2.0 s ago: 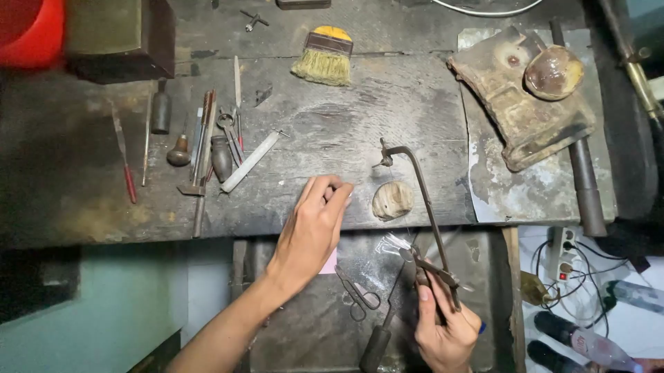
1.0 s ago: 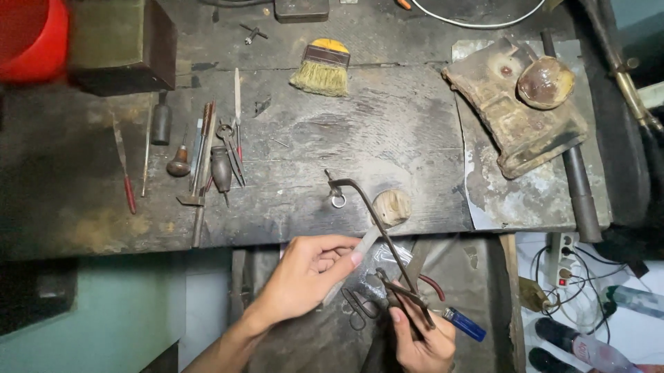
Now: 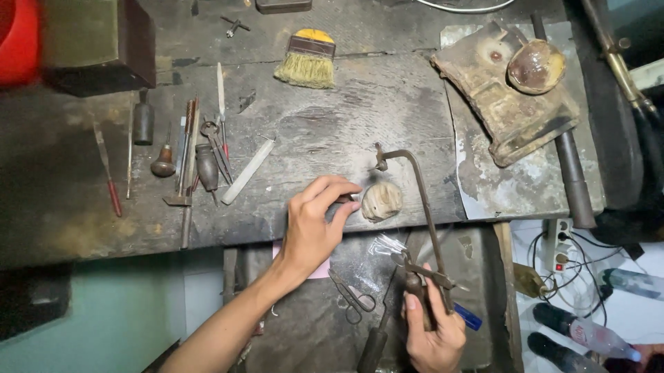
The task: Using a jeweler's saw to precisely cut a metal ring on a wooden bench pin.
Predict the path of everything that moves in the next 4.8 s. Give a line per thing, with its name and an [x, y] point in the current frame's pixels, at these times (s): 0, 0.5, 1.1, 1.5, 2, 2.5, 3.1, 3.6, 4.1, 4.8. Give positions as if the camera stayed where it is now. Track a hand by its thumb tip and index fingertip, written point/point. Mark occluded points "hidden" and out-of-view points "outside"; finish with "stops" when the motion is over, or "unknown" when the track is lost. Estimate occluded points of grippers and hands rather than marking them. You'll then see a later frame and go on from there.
jeweler's saw with dark metal frame: [431, 224] [388, 215] [373, 207] [378, 218] [372, 195] [386, 229] [373, 202] [385, 227] [373, 197] [390, 208]
left hand: [357, 200]/[359, 191] [357, 201]/[355, 196] [356, 201]/[355, 197] [349, 199]/[351, 202] [350, 200]/[349, 207] [348, 199]/[349, 208] [349, 197]/[348, 206] [348, 199]/[349, 207] [349, 197]/[347, 208] [354, 198]/[352, 200]
right hand: [410, 299]/[428, 274] [394, 279]/[401, 259] [382, 269]/[384, 250] [388, 282]/[390, 261] [378, 261]/[379, 238] [396, 295]/[395, 271] [382, 268]/[384, 243] [398, 296]/[396, 271] [382, 264]/[381, 245] [396, 281]/[398, 257]

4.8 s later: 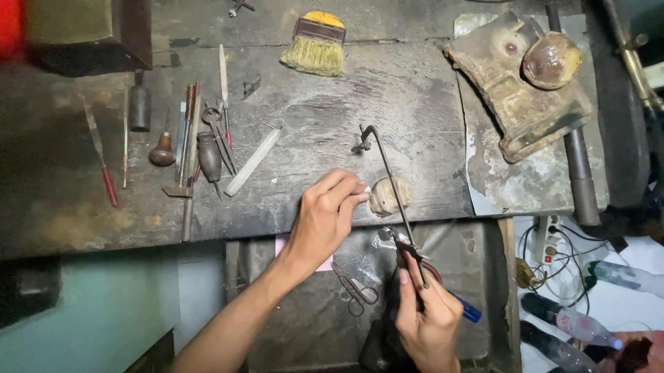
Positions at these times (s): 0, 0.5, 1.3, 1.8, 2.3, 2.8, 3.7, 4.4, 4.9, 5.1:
jeweler's saw with dark metal frame: [399, 202] [388, 202] [386, 206] [392, 217] [382, 190] [395, 220] [393, 203] [391, 218] [389, 209] [389, 213]
right hand: [403, 276]/[407, 253] [394, 268]/[397, 246] [392, 273]/[394, 252] [399, 286]/[402, 261] [387, 260]/[390, 239] [400, 290]/[404, 266] [398, 274]/[403, 253] [403, 285]/[403, 264] [398, 276]/[400, 251] [397, 280]/[399, 261]

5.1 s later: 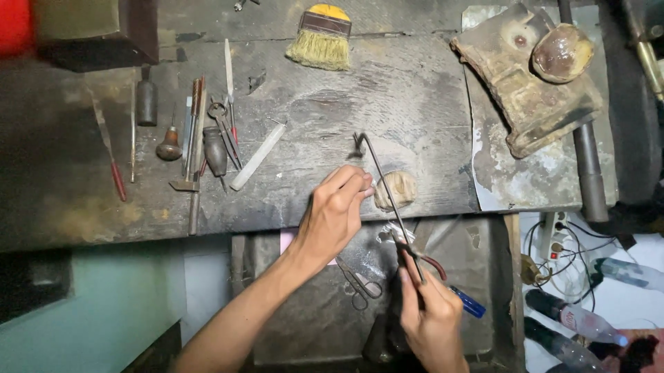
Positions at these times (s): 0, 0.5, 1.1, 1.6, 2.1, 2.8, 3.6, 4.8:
left hand: [358, 188]/[364, 196] [359, 188]/[365, 196] [372, 191]/[369, 183] [372, 194]/[372, 188] [375, 198]/[371, 196] [375, 196]/[373, 201] [374, 196]/[371, 205] [373, 199]/[377, 192]
right hand: [401, 275]/[404, 256] [403, 271]/[406, 247] [411, 276]/[414, 255] [403, 272]/[408, 252] [399, 272]/[405, 253] [395, 286]/[401, 270] [404, 288]/[408, 264] [402, 270]/[406, 248]

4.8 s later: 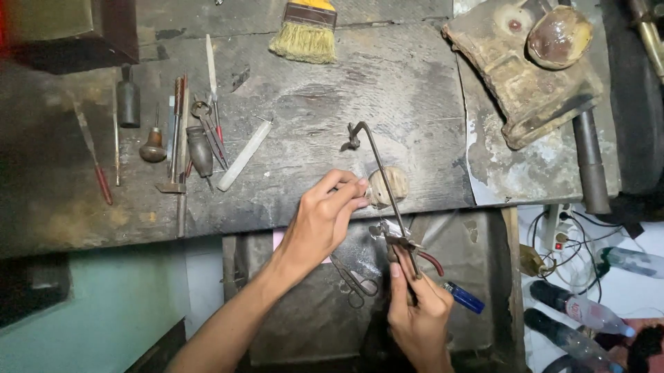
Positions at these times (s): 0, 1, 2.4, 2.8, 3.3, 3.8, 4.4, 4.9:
jeweler's saw with dark metal frame: [392, 199] [389, 190] [397, 203] [412, 204] [418, 204] [372, 231] [435, 199] [401, 195]
white wax candle: [245, 155] [245, 155] [245, 155] [245, 155] [251, 144] [336, 261] [251, 150] [251, 150]
small silver ring: [366, 193] [366, 192] [367, 190] [365, 191] [339, 182] [339, 182] [338, 177] [367, 190]
left hand: [362, 197]/[366, 190] [358, 192]/[359, 198] [354, 195]/[362, 199] [353, 195]/[359, 203] [264, 160]/[248, 135] [346, 246]/[355, 235] [338, 191]/[349, 175] [369, 196]/[369, 186]
right hand: [394, 269]/[398, 246] [392, 258]/[396, 236] [399, 271]/[404, 247] [412, 278]/[417, 257] [414, 280]/[421, 259] [384, 297]/[387, 275] [408, 290]/[438, 250] [394, 269]/[400, 247]

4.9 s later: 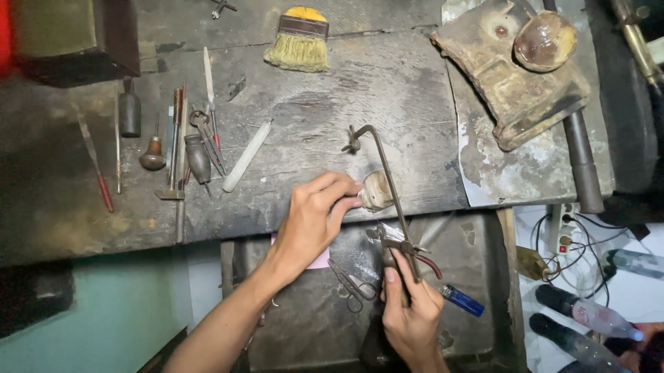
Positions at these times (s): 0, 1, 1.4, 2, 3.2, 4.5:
jeweler's saw with dark metal frame: [395, 199] [387, 188] [387, 189] [389, 206] stops
left hand: [363, 200]/[362, 191] [346, 197]/[357, 192] [350, 194]/[354, 197] [351, 194]/[352, 203] [350, 195]/[349, 209] [350, 196]/[350, 208]
right hand: [389, 273]/[395, 250] [379, 259]/[384, 237] [380, 261]/[384, 237] [384, 273]/[389, 251] [381, 270]/[385, 246] [379, 269]/[383, 245]

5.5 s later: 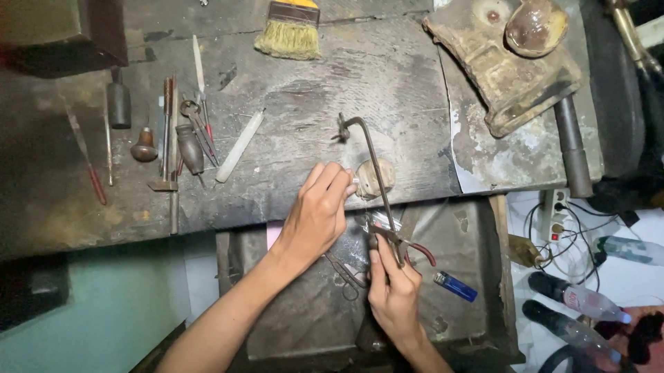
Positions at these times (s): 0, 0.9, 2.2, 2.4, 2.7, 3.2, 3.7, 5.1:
jeweler's saw with dark metal frame: [383, 193] [387, 191] [375, 190] [374, 189] [375, 202] [368, 177] [371, 198] [373, 199]
left hand: [347, 183]/[344, 197] [345, 182]/[350, 175] [346, 181]/[348, 175] [344, 182]/[350, 173] [340, 180]/[348, 176] stops
right hand: [374, 256]/[378, 234] [382, 258]/[387, 236] [376, 253]/[380, 233] [375, 252]/[376, 232] [380, 271]/[383, 250] [370, 244]/[372, 220] [378, 269]/[379, 246] [385, 273]/[386, 247]

